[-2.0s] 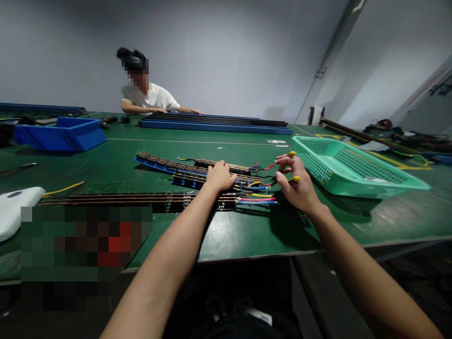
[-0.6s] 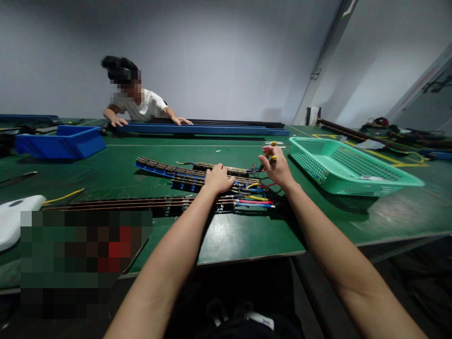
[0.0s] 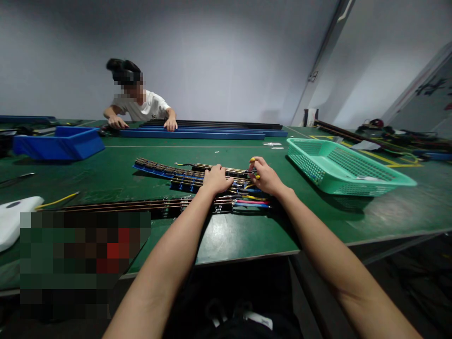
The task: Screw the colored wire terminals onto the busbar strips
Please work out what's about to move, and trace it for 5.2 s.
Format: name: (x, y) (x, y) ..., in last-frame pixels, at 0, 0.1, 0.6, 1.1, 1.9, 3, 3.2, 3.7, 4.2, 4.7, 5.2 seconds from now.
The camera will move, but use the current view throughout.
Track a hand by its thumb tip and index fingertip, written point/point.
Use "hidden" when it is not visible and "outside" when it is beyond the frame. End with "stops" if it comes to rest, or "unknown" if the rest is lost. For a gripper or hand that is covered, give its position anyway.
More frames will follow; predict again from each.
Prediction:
yellow-handled pliers: (255, 171) (262, 167) (285, 212) (261, 229) (263, 232) (250, 227) (255, 227) (260, 226) (265, 214) (253, 213) (276, 209)
right hand: (252, 174)/(249, 171) (255, 167)/(256, 162) (280, 213)/(287, 211) (252, 228)/(261, 225) (249, 245)/(255, 219) (242, 242)/(239, 231) (238, 230)/(244, 228) (244, 221)/(253, 222) (271, 203)/(261, 206) (242, 227)/(246, 216) (298, 213)/(273, 196)

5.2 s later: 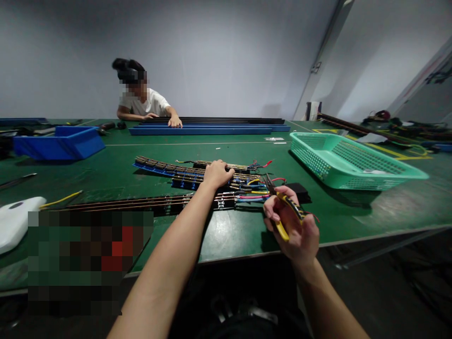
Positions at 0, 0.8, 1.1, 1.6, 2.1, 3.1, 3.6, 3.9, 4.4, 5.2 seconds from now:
yellow-handled pliers: (282, 206) (265, 195) (256, 205) (280, 196) (283, 185) (281, 193) (279, 158) (263, 171) (281, 168) (282, 232)
left hand: (232, 169)/(228, 170) (232, 169)/(228, 169) (234, 171)/(228, 170) (245, 178)/(228, 170) stops
right hand: (306, 210)/(278, 192) (264, 179)/(254, 184) (243, 216)/(238, 201) (296, 181)/(275, 179) (296, 166)/(279, 172) (297, 184)/(270, 180) (292, 133)/(273, 149) (253, 165)/(256, 165) (295, 150)/(283, 158) (278, 244)/(278, 217)

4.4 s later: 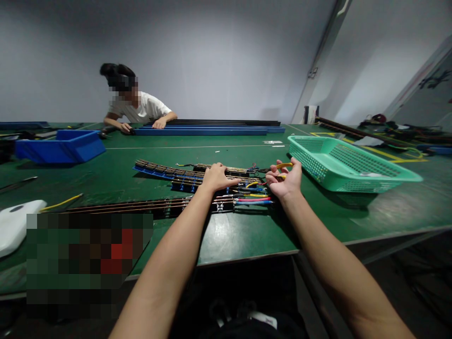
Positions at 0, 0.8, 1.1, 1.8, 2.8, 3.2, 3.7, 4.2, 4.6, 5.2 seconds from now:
yellow-handled pliers: (278, 171) (279, 234) (287, 238) (256, 217) (270, 243) (266, 210) (259, 204) (266, 206) (271, 204) (251, 200)
right hand: (292, 154)/(281, 161) (276, 246)/(276, 220) (288, 249)/(283, 221) (236, 242)/(238, 226) (254, 237)/(261, 241) (294, 200)/(266, 200) (248, 217)/(248, 213) (278, 197)/(272, 197) (290, 194)/(265, 194) (239, 213)/(237, 205)

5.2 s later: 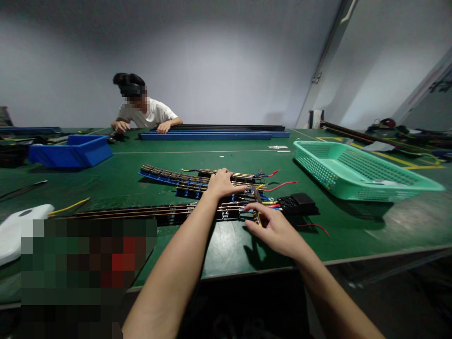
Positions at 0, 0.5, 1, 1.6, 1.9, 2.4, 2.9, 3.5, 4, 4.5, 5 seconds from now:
yellow-handled pliers: (258, 208) (282, 209) (279, 201) (291, 203) (288, 169) (270, 173) (277, 168) (257, 181) (277, 180) (275, 181) (291, 220)
right hand: (246, 222)/(243, 213) (295, 195)/(278, 195) (286, 186)/(274, 189) (308, 185)/(291, 190) (294, 147)/(286, 157) (262, 168)/(265, 164) (277, 175)/(278, 157) (250, 185)/(251, 180) (277, 162)/(275, 171) (269, 186)/(277, 170) (284, 238)/(293, 209)

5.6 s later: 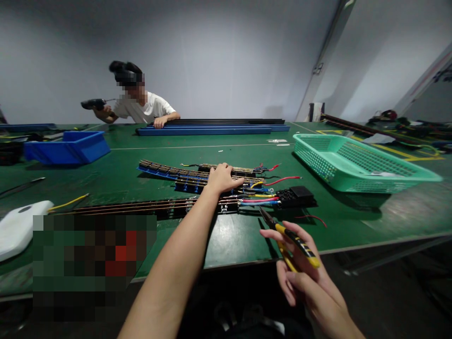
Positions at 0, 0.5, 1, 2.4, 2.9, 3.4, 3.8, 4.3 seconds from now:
yellow-handled pliers: (288, 241) (286, 239) (291, 239) (264, 222) (256, 216) (261, 217) (266, 218) (274, 218)
right hand: (285, 261)/(285, 224) (278, 253)/(278, 227) (284, 261)/(286, 226) (256, 221)/(263, 207) (242, 230)/(246, 211) unknown

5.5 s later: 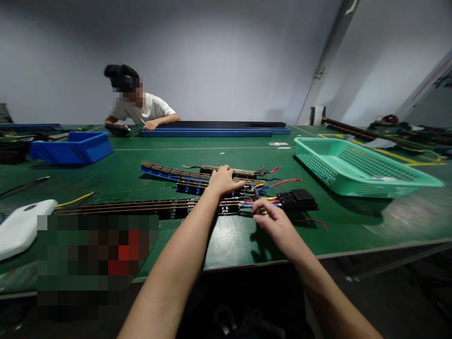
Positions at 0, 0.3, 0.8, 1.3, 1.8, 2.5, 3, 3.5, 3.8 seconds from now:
yellow-handled pliers: (262, 207) (267, 213) (293, 197) (278, 194) (276, 191) (281, 161) (284, 169) (284, 225) (289, 242)
right hand: (253, 217)/(253, 215) (261, 203)/(261, 202) (315, 173)/(290, 180) (274, 178)/(270, 181) (274, 179)/(271, 186) (283, 141)/(274, 156) (272, 158)/(279, 166) (275, 232)/(275, 209) (274, 261)/(276, 223)

